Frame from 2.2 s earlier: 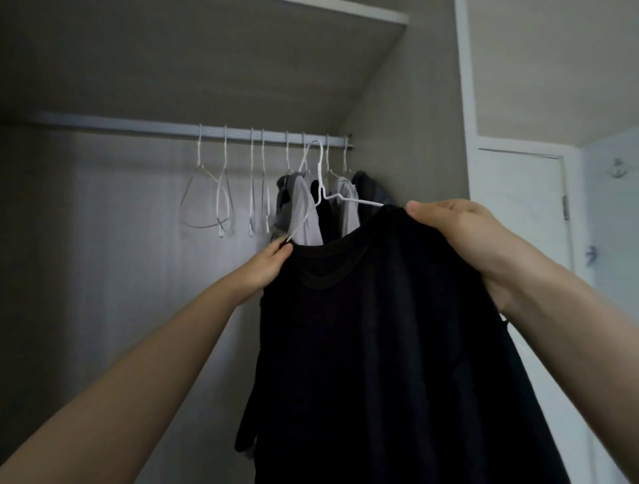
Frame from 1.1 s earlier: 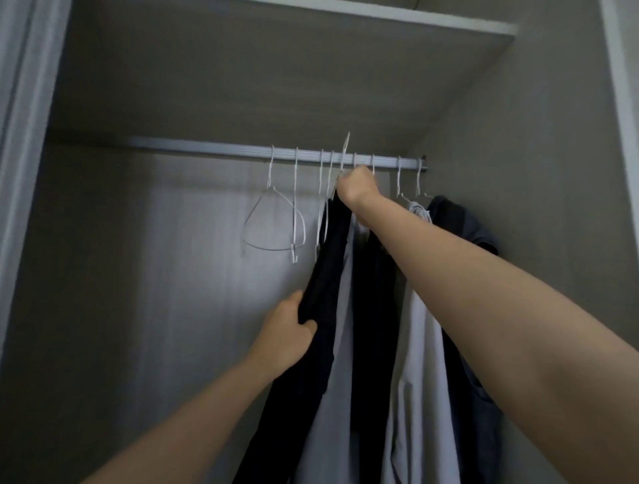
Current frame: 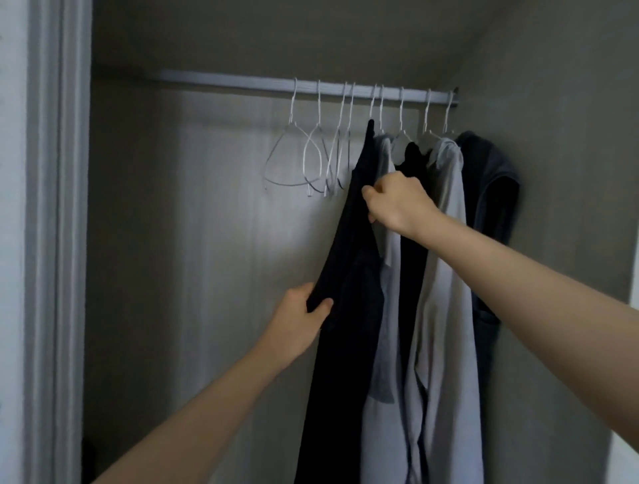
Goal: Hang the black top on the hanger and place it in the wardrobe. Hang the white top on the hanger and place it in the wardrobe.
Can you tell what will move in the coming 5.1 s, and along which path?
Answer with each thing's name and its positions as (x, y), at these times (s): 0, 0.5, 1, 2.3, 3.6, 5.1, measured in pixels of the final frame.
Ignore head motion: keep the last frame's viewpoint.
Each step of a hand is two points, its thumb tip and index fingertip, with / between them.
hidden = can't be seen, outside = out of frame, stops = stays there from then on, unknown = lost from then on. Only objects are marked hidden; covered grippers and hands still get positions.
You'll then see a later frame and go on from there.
left hand: (329, 299)/(339, 298) (292, 426)/(304, 390) unknown
right hand: (367, 185)/(375, 211) (358, 351)/(346, 328) unknown

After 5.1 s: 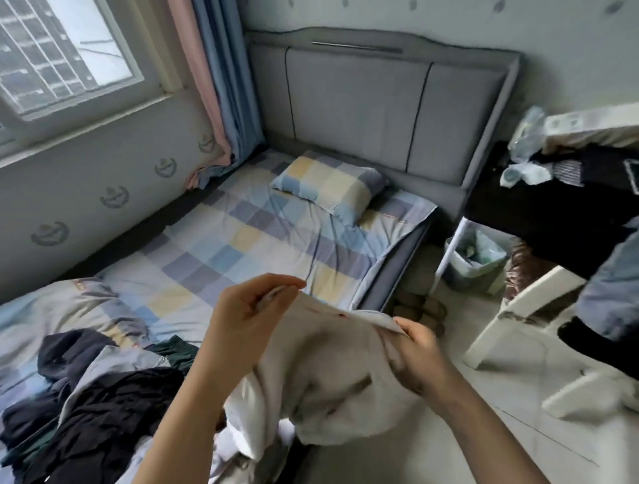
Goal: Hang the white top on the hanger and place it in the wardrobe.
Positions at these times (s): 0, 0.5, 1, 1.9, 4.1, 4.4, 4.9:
white sweatshirt with red label: (324, 374) outside outside outside hidden hidden outside
left hand: (292, 292)/(306, 291) (608, 315)/(593, 316) outside outside unknown
right hand: (372, 331)/(373, 344) outside outside unknown

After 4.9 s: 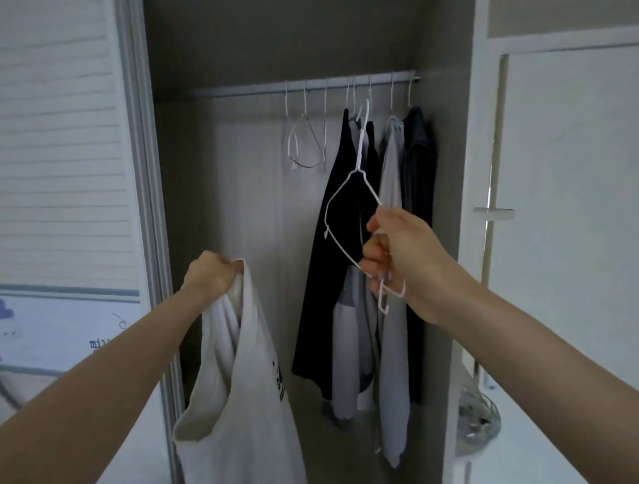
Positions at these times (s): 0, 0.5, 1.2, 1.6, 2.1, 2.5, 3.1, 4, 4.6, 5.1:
white sweatshirt with red label: (240, 394) (255, 461) (285, 456) (301, 440) (297, 430) (305, 429) (317, 438) (315, 439) (345, 429) (342, 427)
white wire hanger: (359, 225) (382, 309) (336, 350) (341, 310) (353, 300) (333, 300) (286, 309) (278, 302) (339, 286) (345, 279)
left hand: (240, 260)/(233, 278) (251, 307)/(238, 321) (279, 288)/(271, 305) (309, 254)/(308, 240) (331, 238)/(300, 266) (314, 240)/(286, 275) (258, 263)/(243, 295) (255, 270)/(241, 295) (333, 276)/(297, 297) (243, 286)/(232, 303)
right hand: (376, 216)/(369, 231) (443, 277)/(456, 302) (381, 335)/(383, 357) (413, 319)/(406, 351) (386, 347)/(345, 340) (369, 412)/(350, 356) (416, 407)/(424, 429) (406, 340)/(412, 350) (368, 280)/(384, 296) (450, 313)/(470, 314)

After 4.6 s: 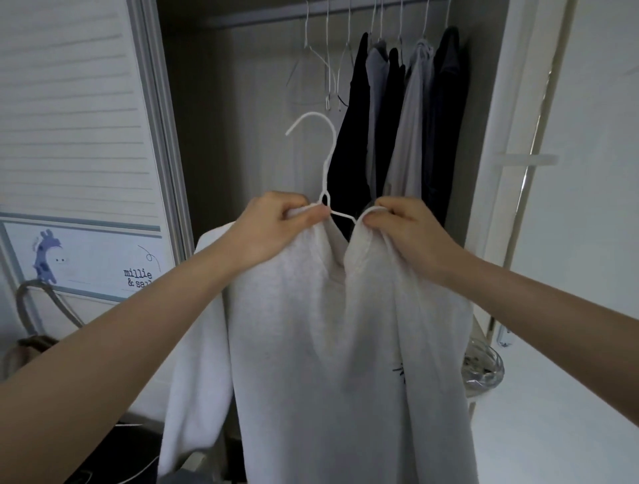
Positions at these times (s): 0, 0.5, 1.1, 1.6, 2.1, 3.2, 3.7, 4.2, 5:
white sweatshirt with red label: (329, 349) (330, 349) (310, 341) (311, 321) (316, 269) (393, 179) (361, 158) (338, 156) (317, 175)
white wire hanger: (334, 220) (343, 213) (316, 206) (294, 190) (284, 134) (366, 64) (337, 34) (321, 32) (315, 52)
white wire hanger: (345, 75) (345, 75) (345, 75) (345, 75) (345, 75) (345, 75) (324, 72) (298, 72) (270, 77)
white wire hanger: (329, 75) (329, 75) (329, 75) (329, 75) (329, 75) (329, 75) (307, 75) (290, 72) (267, 77)
white wire hanger: (308, 78) (308, 78) (308, 78) (308, 78) (308, 78) (308, 78) (308, 78) (286, 74) (262, 77)
left hand: (328, 208)/(295, 229) (242, 215)/(235, 234) (223, 205)/(221, 227) (224, 203)/(225, 223) (233, 163)/(237, 179) (361, 82)/(356, 88) (330, 79)/(313, 71) (302, 85)/(282, 72) (283, 101)/(272, 83)
right hand: (365, 215)/(380, 231) (451, 254)/(473, 257) (407, 237)/(414, 264) (386, 207)/(369, 239) (368, 137)/(354, 162) (389, 56)/(385, 75) (352, 26)/(355, 35) (323, 38)/(330, 43) (295, 72)/(312, 69)

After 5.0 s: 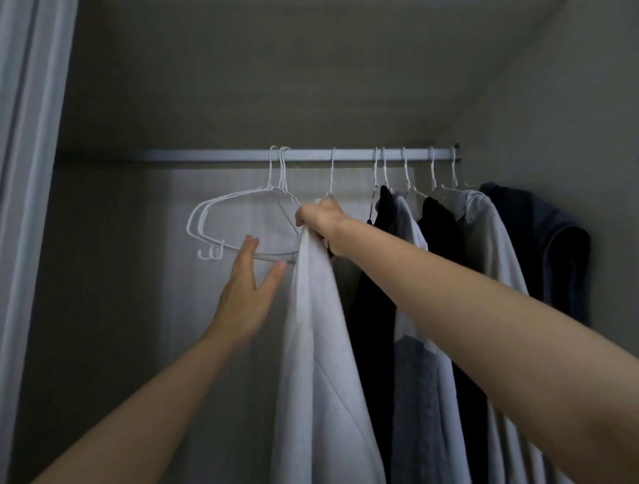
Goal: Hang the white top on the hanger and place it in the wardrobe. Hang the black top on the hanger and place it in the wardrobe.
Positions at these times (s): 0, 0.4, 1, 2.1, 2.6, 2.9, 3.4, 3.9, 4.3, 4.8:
white sweatshirt with red label: (319, 369) (310, 376) (352, 438) outside stops
white wire hanger: (262, 225) (295, 236) (295, 236) hidden hidden hidden hidden hidden hidden hidden
white wire hanger: (255, 225) (285, 236) (285, 236) hidden hidden hidden hidden hidden hidden hidden
white wire hanger: (245, 225) (265, 234) (265, 234) hidden hidden hidden hidden hidden hidden hidden
left hand: (282, 260)/(257, 233) (310, 344)/(302, 318) (322, 471)/(320, 478) unknown
right hand: (295, 220)/(312, 217) (304, 239)/(312, 231) (326, 339)/(338, 275) unknown

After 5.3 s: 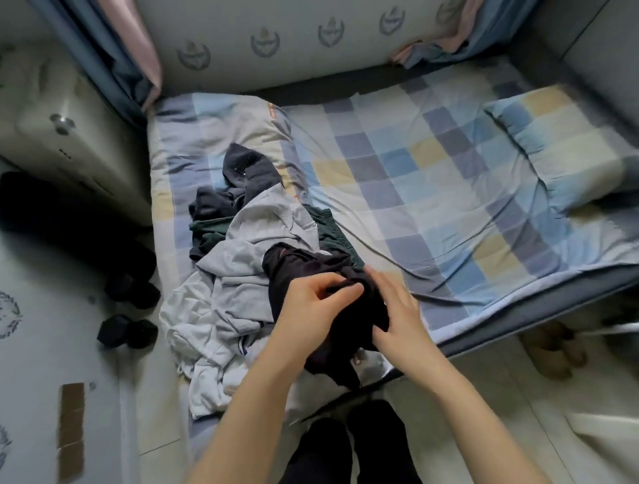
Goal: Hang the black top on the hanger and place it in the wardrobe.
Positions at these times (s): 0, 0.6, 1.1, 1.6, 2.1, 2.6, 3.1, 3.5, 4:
black top with white label: (334, 309) (504, 364) outside outside outside outside hidden hidden hidden
left hand: (360, 289)/(362, 296) (542, 389)/(538, 315) outside outside outside outside unknown
right hand: (366, 320)/(360, 271) (549, 294)/(553, 287) outside outside unknown

